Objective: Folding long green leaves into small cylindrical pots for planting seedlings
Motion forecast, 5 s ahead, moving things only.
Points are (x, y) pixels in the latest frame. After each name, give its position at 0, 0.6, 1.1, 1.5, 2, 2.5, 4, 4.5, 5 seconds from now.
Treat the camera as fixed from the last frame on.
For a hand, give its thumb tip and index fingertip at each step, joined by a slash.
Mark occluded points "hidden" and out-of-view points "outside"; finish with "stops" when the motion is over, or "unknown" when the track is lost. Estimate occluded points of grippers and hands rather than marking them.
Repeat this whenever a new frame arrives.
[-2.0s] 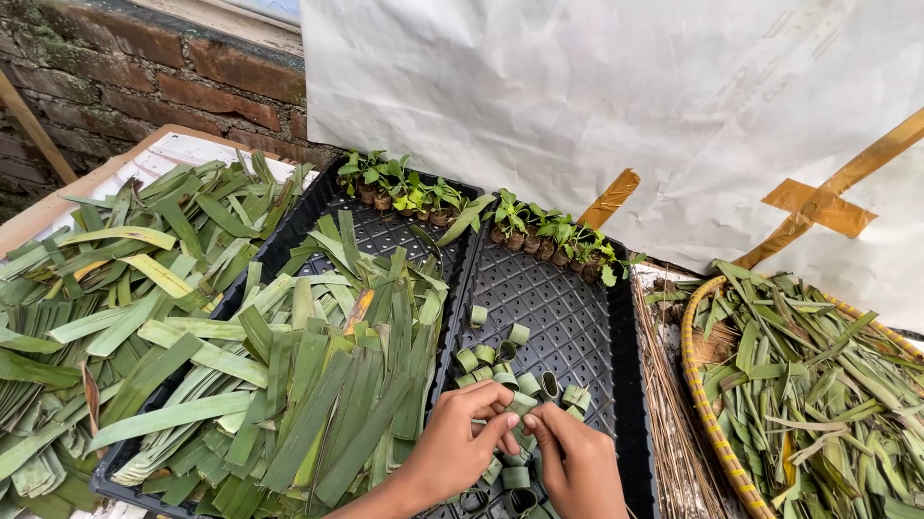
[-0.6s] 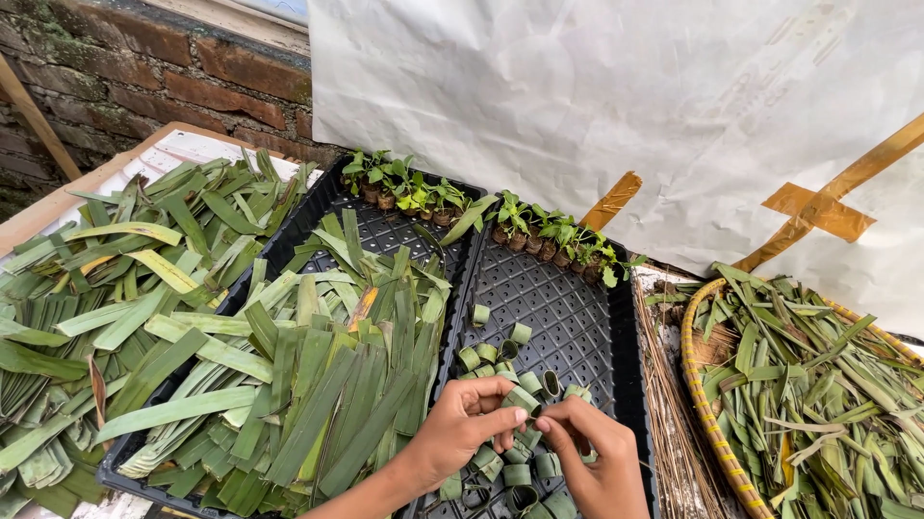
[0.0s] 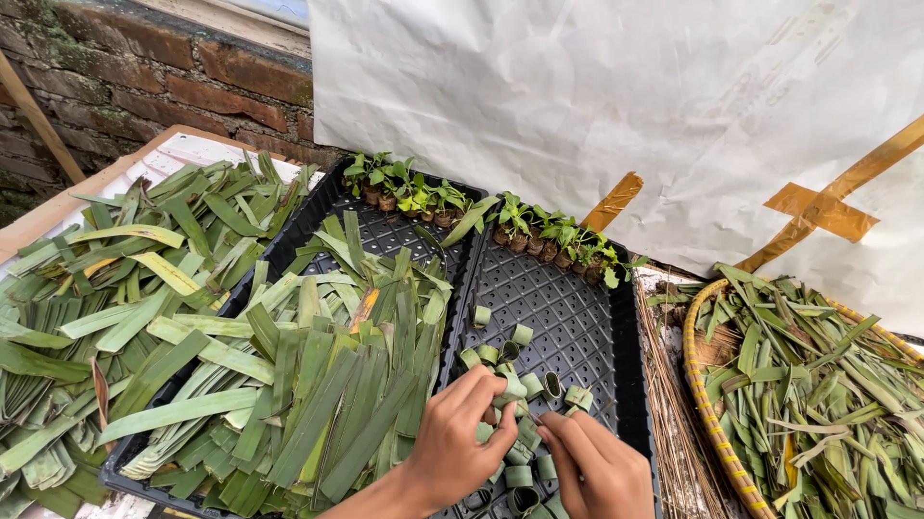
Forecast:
green leaf ring: (508, 391) (513, 380) (532, 404) (531, 407) (532, 406) (528, 402) hidden hidden hidden
left hand: (513, 403)/(505, 407) (517, 393)/(517, 399) (537, 420)/(540, 420) (536, 420)/(538, 422) (537, 419)/(538, 425) (534, 416)/(531, 423) (362, 408)/(353, 389) (341, 426)/(344, 396) (343, 426)/(345, 399)
right hand: (546, 429)/(544, 427) (532, 436)/(519, 438) (547, 420)/(549, 433) (544, 420)/(548, 435) (544, 417)/(549, 436) (542, 415)/(544, 430) (503, 436)/(516, 420) (369, 388)/(385, 346) (409, 345)/(399, 333)

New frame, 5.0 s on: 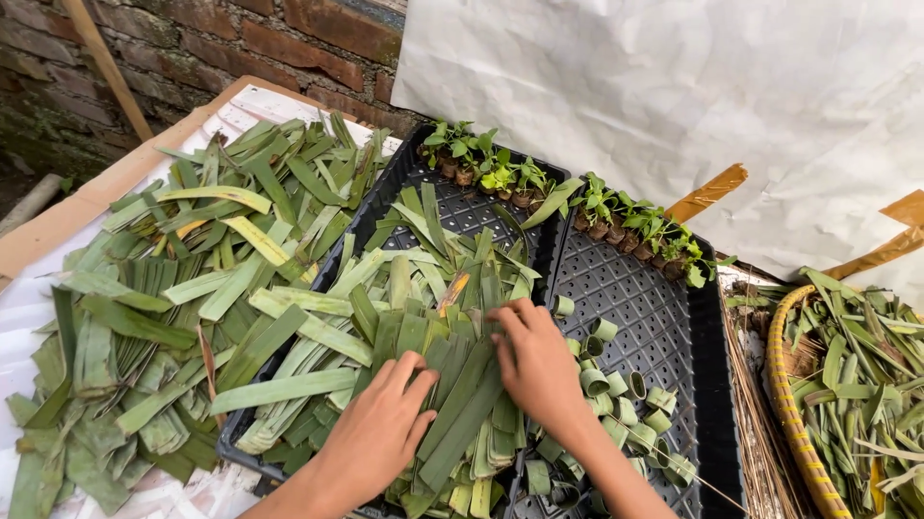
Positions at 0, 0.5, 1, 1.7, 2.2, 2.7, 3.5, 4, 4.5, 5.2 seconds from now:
green leaf strip for a pot: (462, 414) (462, 414) (542, 343) (652, 417) (664, 441) (645, 431) (647, 428) (650, 428) (625, 411) (636, 416)
thin wooden stick: (699, 480) (699, 480) (699, 480) (699, 480) (699, 480) (699, 480) (699, 480) (699, 480) (705, 493) (717, 515)
left hand: (433, 412)/(433, 384) (430, 410)/(428, 382) (508, 385)/(507, 352) (639, 414)/(645, 409) (643, 445)/(651, 439) (626, 422)/(635, 412) (629, 435)/(648, 419) (650, 440)/(655, 435) (622, 419)/(625, 419) (634, 431)/(633, 427)
right hand: (500, 335)/(489, 322) (457, 349)/(457, 343) (590, 316)/(585, 315) (670, 433)/(669, 420) (690, 451)/(694, 418) (652, 469)/(650, 437) (645, 440)/(654, 463) (661, 435)/(648, 445) (639, 429)/(639, 433) (642, 445)/(635, 444)

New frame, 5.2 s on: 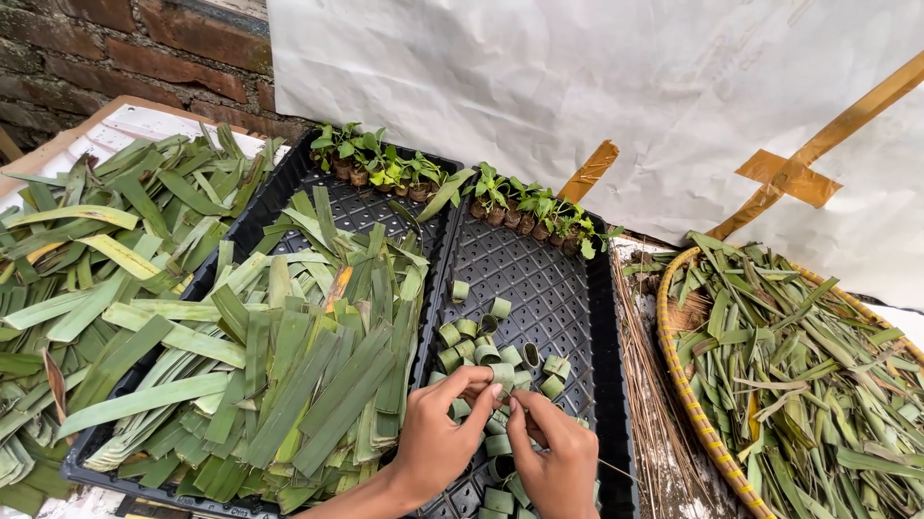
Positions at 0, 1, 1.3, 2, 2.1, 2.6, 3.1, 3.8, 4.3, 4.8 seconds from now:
green leaf strip for a pot: (501, 376) (507, 388) (501, 392) (505, 397) (503, 398) (504, 388) (499, 391) (500, 386) (502, 381) (504, 388)
right hand: (515, 405)/(511, 405) (524, 400)/(520, 419) (516, 402)/(517, 422) (517, 403)/(518, 423) (516, 403)/(517, 421) (515, 399)/(518, 417) (513, 408)/(507, 420) (536, 399)/(535, 405) (536, 399)/(534, 420) (522, 407)/(522, 398)

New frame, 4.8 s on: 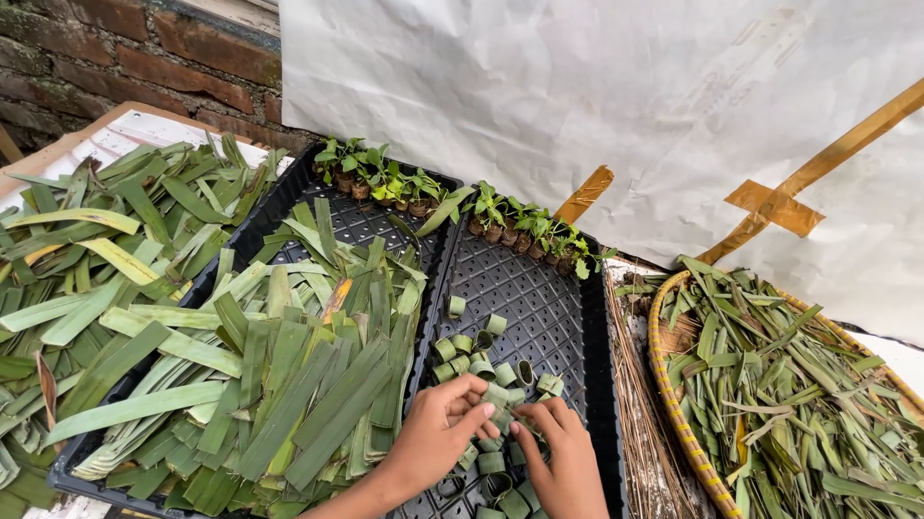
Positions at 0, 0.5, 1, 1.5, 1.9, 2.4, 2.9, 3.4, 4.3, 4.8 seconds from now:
green leaf strip for a pot: (497, 405) (494, 404) (524, 371) (522, 337) stops
green leaf strip for a pot: (339, 421) (339, 421) (339, 421) (339, 421) (339, 421) (348, 389) (370, 390) (463, 439) (505, 437) (501, 432)
left hand: (494, 408)/(498, 408) (498, 416)/(499, 402) (488, 403)/(498, 373) (392, 421)/(391, 397) (339, 435)/(342, 396) (335, 422)/(342, 407) (364, 419)/(363, 416) (471, 478)/(454, 471) (491, 427)/(507, 437) (501, 423)/(509, 421)
right hand: (515, 424)/(514, 415) (508, 415)/(506, 422) (554, 393)/(537, 382) (464, 422)/(466, 431) (378, 401)/(385, 375) (382, 377)/(395, 380) (417, 373)/(418, 373) (480, 466)/(479, 459) (510, 449)/(513, 428) (492, 474)/(505, 437)

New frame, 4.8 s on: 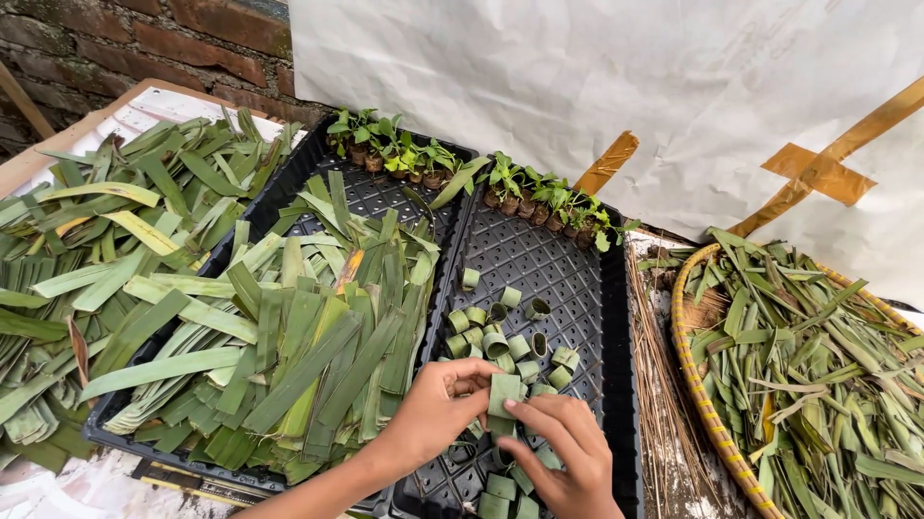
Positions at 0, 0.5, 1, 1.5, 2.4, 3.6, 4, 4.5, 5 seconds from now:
green leaf strip for a pot: (504, 398) (501, 423) (480, 418) (480, 399) (503, 361) (498, 352) (503, 352) (498, 360) (502, 372)
left hand: (508, 391)/(517, 390) (507, 407)/(511, 407) (495, 433)/(499, 411) (496, 420)/(500, 402) (500, 368)/(501, 369) (500, 373)/(498, 369) (500, 378)/(498, 374) (491, 369)/(498, 368) (495, 366)/(502, 368)
right hand: (498, 440)/(511, 404) (518, 421)/(522, 433) (524, 417)/(522, 432) (521, 405)/(519, 422) (515, 394)/(514, 385) (513, 386)/(508, 392) (510, 390)/(507, 393) (516, 381)/(511, 394) (520, 386)/(518, 401)

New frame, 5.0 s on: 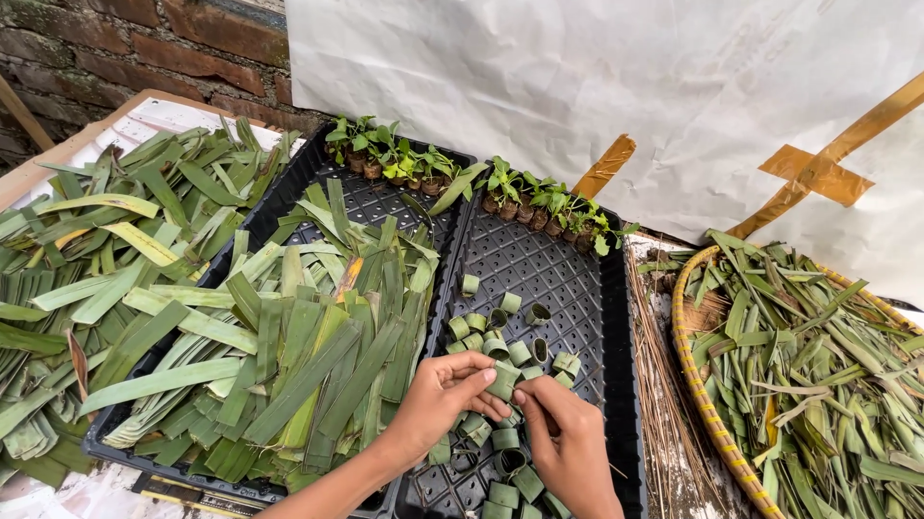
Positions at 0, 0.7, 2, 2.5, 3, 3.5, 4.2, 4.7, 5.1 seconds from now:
green leaf strip for a pot: (502, 381) (499, 381) (488, 366) (500, 370) (507, 379) (507, 385) hidden hidden hidden
thin wooden stick: (616, 470) (615, 453) (618, 437) hidden hidden hidden hidden hidden hidden
left hand: (497, 374)/(504, 375) (492, 372)/(498, 384) (492, 374)/(489, 381) (490, 368)/(504, 371) (498, 379)/(506, 382) (499, 384)/(507, 385) (494, 399)/(509, 399) (394, 386)/(418, 367) (327, 382)/(324, 341)
right hand: (522, 394)/(519, 409) (514, 391)/(512, 404) (517, 392)/(511, 387) (528, 384)/(520, 393) (522, 384)/(520, 398) (519, 388)/(518, 399) (538, 392)/(541, 387) (444, 403)/(450, 388) (344, 354)/(357, 326)

